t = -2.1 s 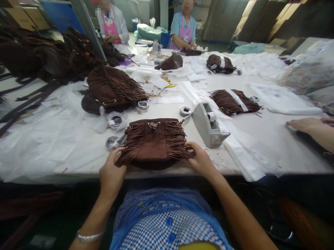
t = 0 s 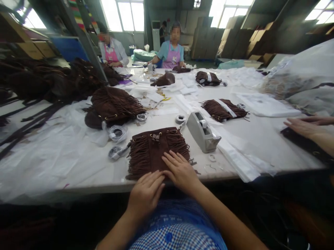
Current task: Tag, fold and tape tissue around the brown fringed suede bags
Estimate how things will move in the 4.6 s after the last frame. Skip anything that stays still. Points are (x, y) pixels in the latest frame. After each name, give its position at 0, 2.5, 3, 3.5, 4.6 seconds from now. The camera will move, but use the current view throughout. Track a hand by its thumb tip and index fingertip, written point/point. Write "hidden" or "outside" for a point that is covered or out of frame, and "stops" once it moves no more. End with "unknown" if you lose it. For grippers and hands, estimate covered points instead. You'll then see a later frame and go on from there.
brown fringed suede bag: (158, 153) (154, 144) (154, 144) (150, 150) (151, 140)
folded white foam pad: hidden (183, 95) (182, 83) (171, 173) (154, 163)
right hand: (163, 170)/(160, 157) (182, 93)/(182, 90) (183, 73)/(183, 76) (186, 178)/(174, 173) (167, 159)/(162, 159)

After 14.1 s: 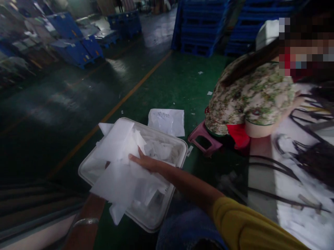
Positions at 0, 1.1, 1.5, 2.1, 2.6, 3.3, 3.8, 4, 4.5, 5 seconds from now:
bunch of white foam sheets: (124, 170) (304, 227) outside hidden hidden hidden hidden hidden hidden hidden

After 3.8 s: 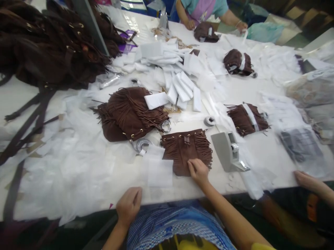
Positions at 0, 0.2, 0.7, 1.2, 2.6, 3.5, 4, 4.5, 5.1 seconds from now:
brown fringed suede bag: (187, 151) (188, 152) (184, 150) (179, 150) (183, 144) (182, 167) stops
small white tissue wrap: hidden hidden hidden hidden hidden hidden (203, 112) (211, 120) (202, 169)
left hand: (139, 192)/(141, 191) (135, 189)/(131, 182) (154, 171)/(142, 159) unknown
right hand: (190, 163)/(187, 163) (191, 166)/(189, 165) (192, 168)/(189, 168) (195, 172)/(192, 173) (203, 171)/(200, 167) (166, 207)/(163, 203) unknown

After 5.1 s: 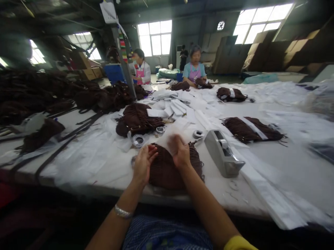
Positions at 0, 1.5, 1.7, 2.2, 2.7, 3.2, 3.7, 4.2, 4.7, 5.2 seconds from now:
small white tissue wrap: (171, 140) (173, 165) (173, 166) (170, 170) (164, 172) (166, 174) (169, 166) (168, 173) (164, 174) (164, 173)
left hand: (150, 146)/(152, 146) (175, 159)/(175, 164) (173, 160)/(173, 166) (169, 159)/(167, 160) (166, 165)/(164, 164) (165, 167)/(165, 166) (170, 174)/(172, 165) (170, 170)/(167, 168) stops
right hand: (177, 136)/(173, 134) (172, 151)/(176, 165) (170, 154)/(173, 164) (168, 157)/(169, 165) (171, 165)/(168, 167) (167, 165)/(171, 169) (171, 163)/(171, 170) (171, 163)/(167, 167) (238, 151)/(235, 154) (248, 155)/(245, 157)

